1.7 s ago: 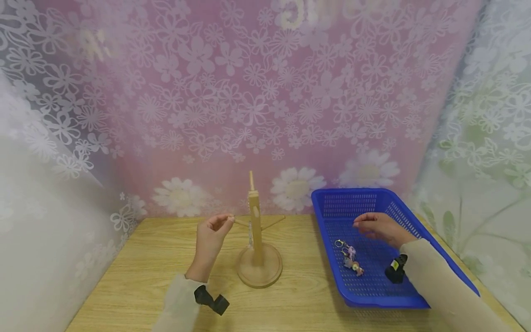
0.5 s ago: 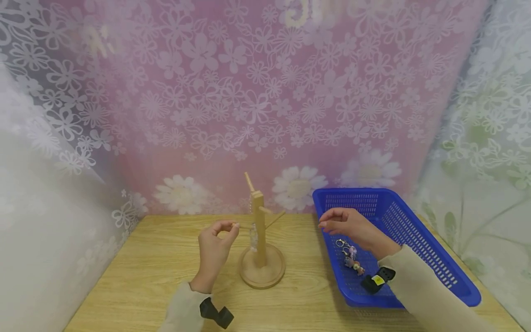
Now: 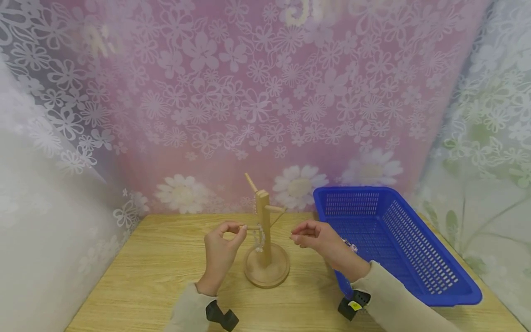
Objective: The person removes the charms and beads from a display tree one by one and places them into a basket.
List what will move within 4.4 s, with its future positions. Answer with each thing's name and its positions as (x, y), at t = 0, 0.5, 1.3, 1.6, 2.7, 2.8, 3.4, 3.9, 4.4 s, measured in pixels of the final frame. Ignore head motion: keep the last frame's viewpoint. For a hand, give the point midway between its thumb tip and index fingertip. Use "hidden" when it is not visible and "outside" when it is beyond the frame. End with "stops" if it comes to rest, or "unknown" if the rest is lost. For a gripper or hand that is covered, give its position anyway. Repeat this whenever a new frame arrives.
clear bead bracelet with charms: (259, 239) (259, 239) (259, 239) (259, 239) (259, 239) (259, 239) (268, 231) stops
left hand: (252, 226) (252, 225) (246, 181) (254, 175) (256, 180) (255, 181) (254, 185) stops
right hand: (298, 235) (281, 246) (273, 247) (271, 247) (277, 237) (279, 235) (283, 232) stops

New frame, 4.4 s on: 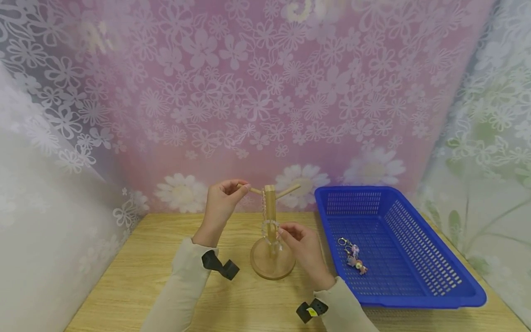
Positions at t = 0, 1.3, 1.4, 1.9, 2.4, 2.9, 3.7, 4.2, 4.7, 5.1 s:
clear bead bracelet with charms: (270, 232) (270, 235) (270, 236) (269, 240) (278, 241) (301, 236) (339, 235) (347, 236) (355, 229) (359, 226)
left hand: (255, 185) (255, 186) (256, 186) (256, 186) (255, 186) (255, 186) (255, 188) (254, 190) (255, 193) (257, 197)
right hand: (284, 229) (285, 231) (285, 232) (285, 235) (293, 235) (316, 230) (354, 229) (362, 231) (369, 223) (372, 221)

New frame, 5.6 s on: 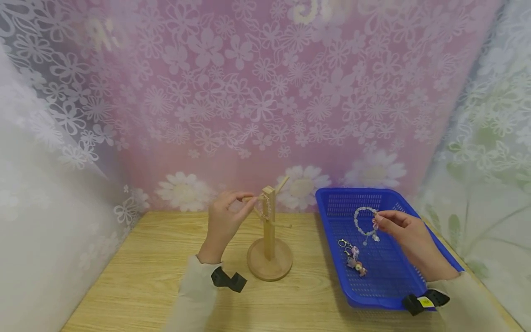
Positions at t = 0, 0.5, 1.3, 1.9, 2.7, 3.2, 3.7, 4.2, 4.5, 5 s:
clear bead bracelet with charms: (366, 221) (367, 216) (365, 218) (363, 231) (362, 244) stops
left hand: (261, 198) (253, 203) (252, 201) (258, 205) (256, 210) (256, 214) (255, 216) (260, 219) stops
right hand: (378, 216) (378, 210) (372, 213) (366, 224) (365, 227) (361, 218) (340, 215) (319, 217) (309, 219) (300, 217)

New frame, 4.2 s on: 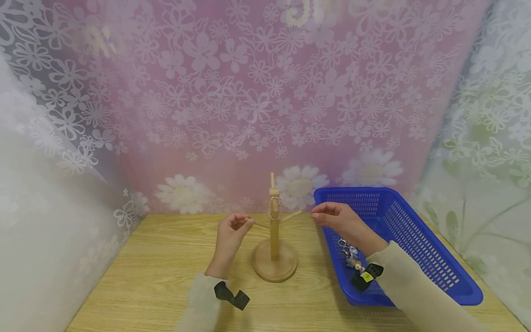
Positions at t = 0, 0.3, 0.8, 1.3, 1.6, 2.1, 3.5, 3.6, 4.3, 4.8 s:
right hand: (316, 216) (306, 218) (297, 216) (292, 217) (289, 218) (285, 216) (285, 215) (286, 215) (287, 210) (286, 206)

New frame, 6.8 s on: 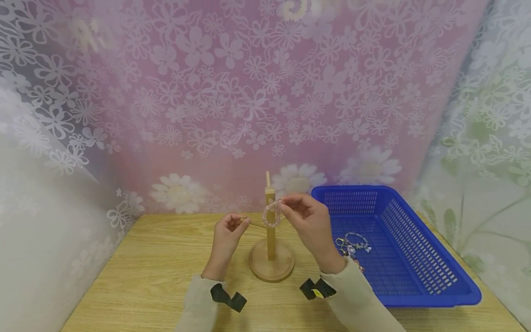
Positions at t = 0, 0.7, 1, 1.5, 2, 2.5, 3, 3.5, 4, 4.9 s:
pink bead bracelet: (272, 214) (290, 219) (299, 222) (312, 224) (325, 230) (343, 242) (363, 240) (371, 229) (370, 219) (363, 226)
right hand: (285, 204) (297, 205) (305, 208) (318, 210) (332, 215) (349, 227) (371, 228) (380, 218) (380, 208) (369, 216)

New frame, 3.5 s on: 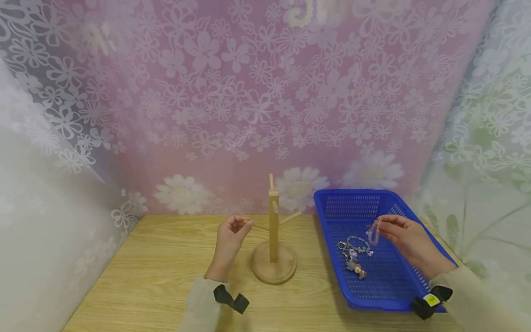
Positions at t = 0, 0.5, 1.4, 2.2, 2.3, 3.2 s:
pink bead bracelet: (373, 232) (373, 222) (365, 229) (355, 242) stops
left hand: (256, 223) (256, 223) (256, 222) (256, 222) (256, 222) (238, 211)
right hand: (383, 221) (383, 211) (372, 220) (368, 221) (368, 218) (378, 211)

